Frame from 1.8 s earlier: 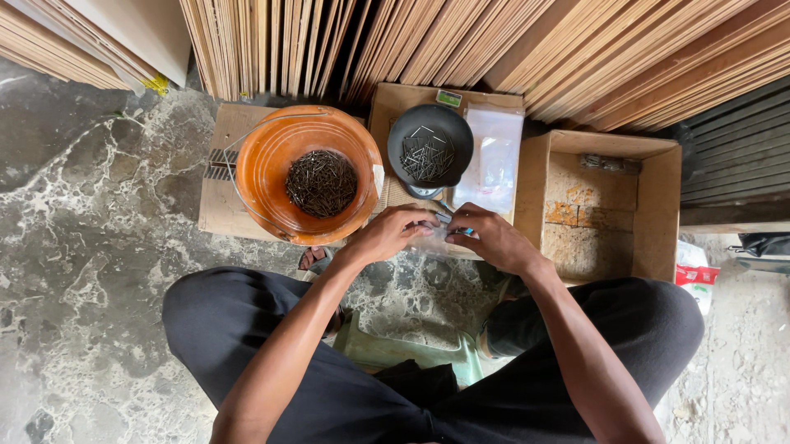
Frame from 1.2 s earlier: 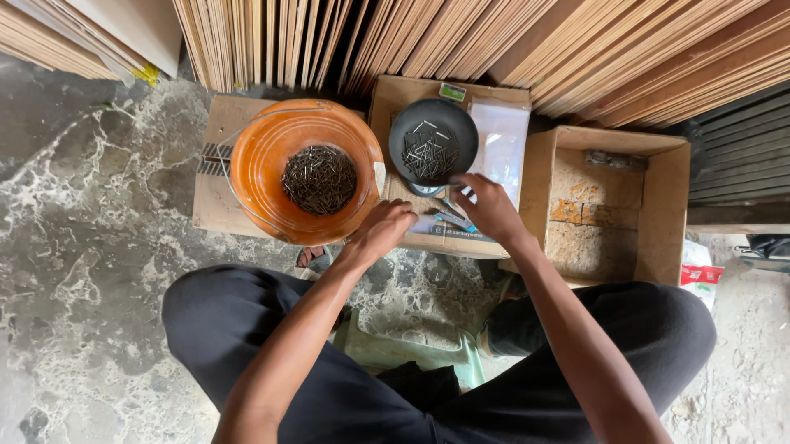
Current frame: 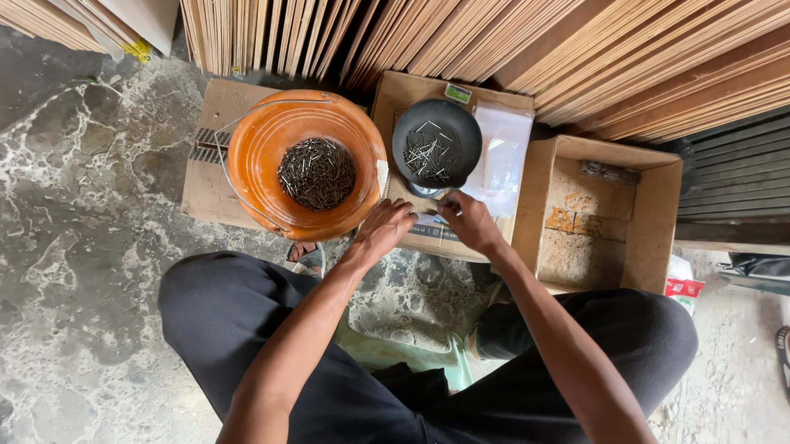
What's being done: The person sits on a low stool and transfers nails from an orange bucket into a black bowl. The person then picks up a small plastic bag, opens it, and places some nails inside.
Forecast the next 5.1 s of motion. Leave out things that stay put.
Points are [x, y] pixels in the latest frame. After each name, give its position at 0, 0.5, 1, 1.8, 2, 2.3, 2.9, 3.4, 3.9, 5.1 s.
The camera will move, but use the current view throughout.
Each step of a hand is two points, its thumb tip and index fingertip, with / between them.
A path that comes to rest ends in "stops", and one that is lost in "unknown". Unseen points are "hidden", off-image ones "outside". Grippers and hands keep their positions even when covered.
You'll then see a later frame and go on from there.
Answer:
pinch of nails: hidden hidden hidden hidden hidden hidden [434, 163] [451, 156] [430, 213] [425, 216]
right hand: [440, 211]/[442, 206] [430, 224]/[428, 219] [428, 219]/[426, 215] [423, 231]/[419, 225] [426, 228]/[420, 223] [425, 232]/[417, 222] [435, 177]/[434, 170] [449, 162]/[451, 157] [431, 216]/[428, 210] [431, 219]/[429, 214]

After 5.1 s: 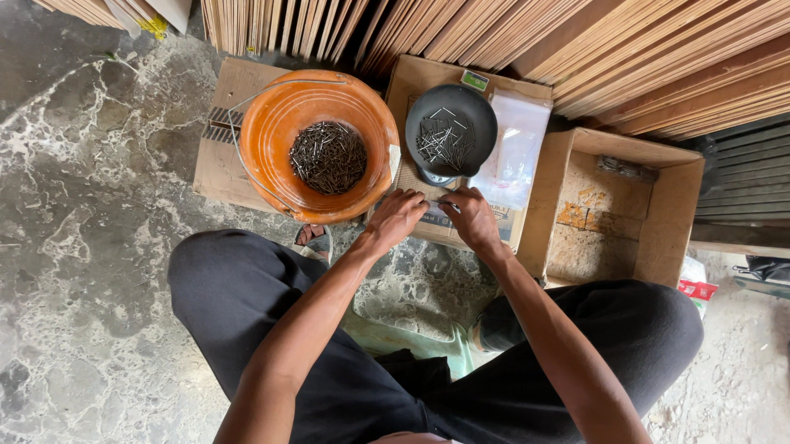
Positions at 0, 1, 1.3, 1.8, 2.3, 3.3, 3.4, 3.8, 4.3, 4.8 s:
pinch of nails: hidden hidden hidden hidden [459, 146] [433, 209] [435, 207] [437, 207] hidden hidden
right hand: [442, 207]/[440, 202] [442, 206]/[436, 198] [440, 215]/[434, 201] [452, 169]/[463, 162] [456, 149]/[455, 148] [437, 213]/[435, 212] [438, 210]/[437, 208] [439, 212]/[438, 208] [444, 219]/[437, 208] [459, 170]/[463, 163]

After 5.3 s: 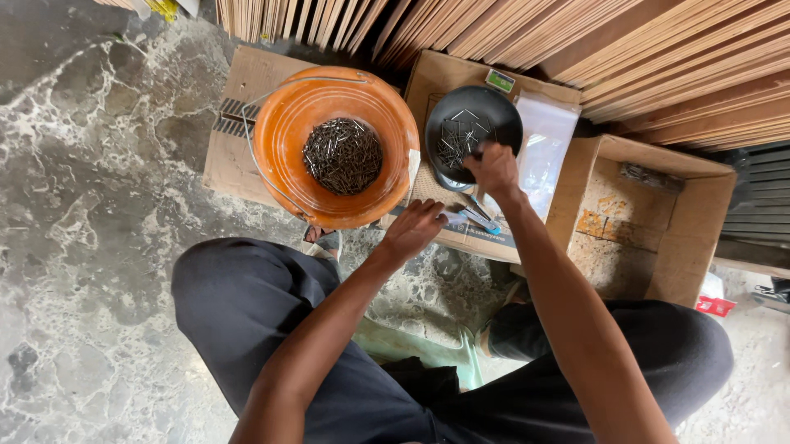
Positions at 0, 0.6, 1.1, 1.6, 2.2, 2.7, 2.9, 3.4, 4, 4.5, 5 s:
pinch of nails: [473, 154] [454, 214] [456, 214] [457, 214] hidden hidden hidden hidden hidden hidden hidden
pinch of nails: hidden hidden hidden hidden hidden hidden hidden [481, 155] [469, 217] [462, 218] [457, 216]
right hand: [455, 156]/[479, 157] [456, 219]/[453, 212] [460, 220]/[457, 215] [460, 222]/[457, 218] [462, 206]/[466, 204] [454, 170]/[469, 169] [458, 172]/[469, 171] [476, 161]/[477, 153] [469, 222]/[467, 217] [457, 227]/[462, 226] [463, 224]/[462, 220]

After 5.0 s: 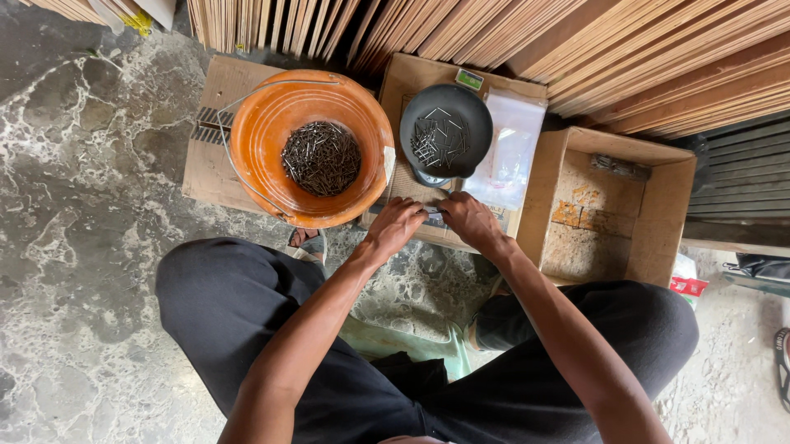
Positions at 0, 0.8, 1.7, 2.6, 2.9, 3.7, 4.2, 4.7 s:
left hand: [415, 216]/[422, 219] [415, 218]/[423, 220] [415, 218]/[423, 220] [414, 218]/[423, 218] [411, 212]/[421, 211] [413, 214]/[419, 210] [406, 206]/[414, 204] [404, 223]/[413, 220]
right hand: [439, 215]/[438, 211] [436, 209]/[433, 205] [432, 213]/[428, 210] [437, 226]/[428, 215] [438, 213]/[436, 211] [442, 215]/[435, 209] [440, 171]/[434, 168] [434, 167]/[434, 160]

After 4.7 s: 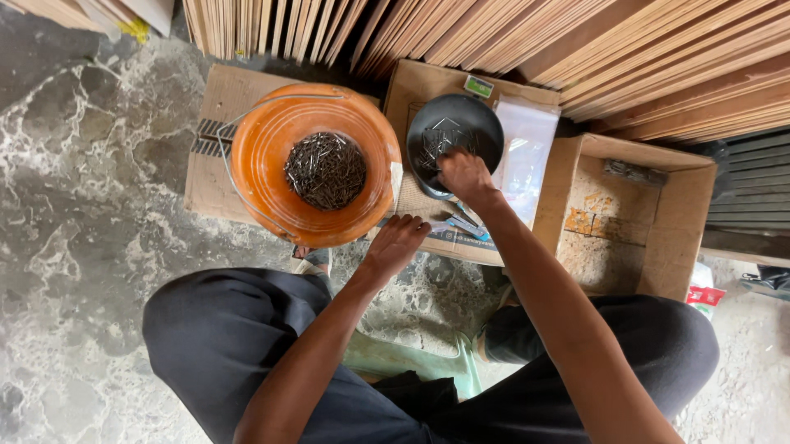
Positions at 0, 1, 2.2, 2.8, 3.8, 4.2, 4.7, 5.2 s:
pinch of nails: [443, 155] [445, 227] [441, 226] [442, 227] hidden hidden hidden hidden
right hand: [442, 178]/[442, 170] [446, 234]/[445, 230] [440, 228]/[439, 225] [441, 232]/[434, 227] [446, 233]/[441, 225] [444, 232]/[440, 231] [447, 224]/[445, 221] [456, 227]/[443, 215]

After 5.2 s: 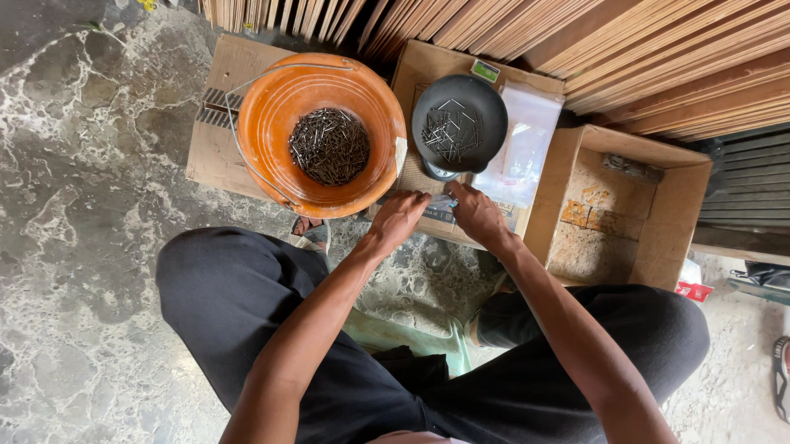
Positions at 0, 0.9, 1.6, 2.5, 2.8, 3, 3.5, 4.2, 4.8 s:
left hand: [415, 217]/[427, 209] [415, 204]/[429, 193] [419, 201]/[441, 182] [411, 202]/[434, 188] [410, 206]/[435, 190] [412, 209]/[435, 195] [411, 204]/[428, 201] [418, 209]/[431, 203] [419, 210]/[426, 208]
right hand: [455, 206]/[443, 194] [449, 198]/[446, 191] [443, 200]/[453, 188] [445, 203]/[434, 187] [443, 205]/[435, 192] [443, 210]/[437, 194] [449, 207]/[449, 207] stops

